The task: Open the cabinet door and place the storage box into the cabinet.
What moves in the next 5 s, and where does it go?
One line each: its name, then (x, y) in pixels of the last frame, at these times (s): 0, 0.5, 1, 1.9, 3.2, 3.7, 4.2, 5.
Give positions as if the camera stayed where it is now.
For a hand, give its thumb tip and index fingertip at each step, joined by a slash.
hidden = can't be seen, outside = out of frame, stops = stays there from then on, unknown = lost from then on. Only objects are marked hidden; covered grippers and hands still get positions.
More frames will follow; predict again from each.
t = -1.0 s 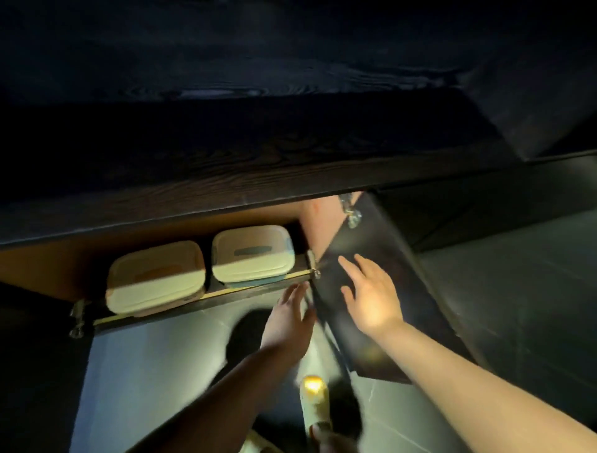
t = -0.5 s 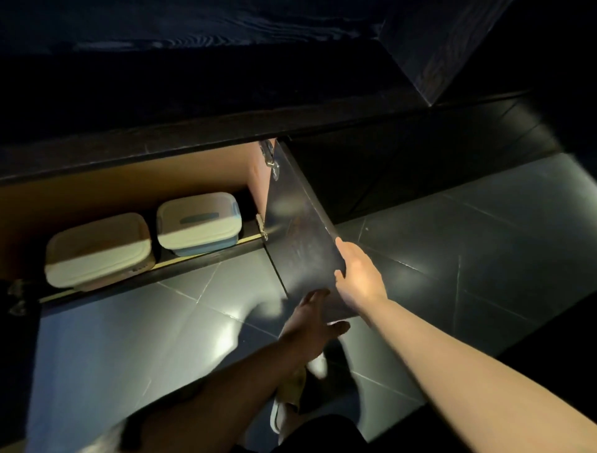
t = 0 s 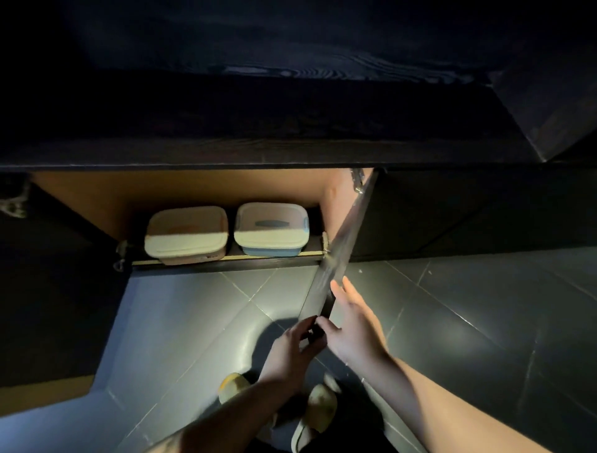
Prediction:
dark cabinet door, right-hinged: (339, 260) (284, 228) (289, 186) (253, 186) stops
dark cabinet door, left-hinged: (51, 299) (51, 299) (51, 299) (6, 306) (107, 236) (121, 227) (115, 222) (113, 220)
left hand: (329, 340)/(330, 322) (220, 246)/(212, 252) (205, 185)/(201, 190) outside (155, 232)/(151, 222) (172, 199)/(173, 208) (178, 195)/(172, 204) (176, 186)/(182, 200)
right hand: (316, 316)/(332, 278) (249, 246)/(252, 217) (251, 217)/(241, 172) outside (147, 226)/(132, 222) (179, 220)/(162, 188) (168, 195)/(162, 182) (183, 213)/(176, 174)

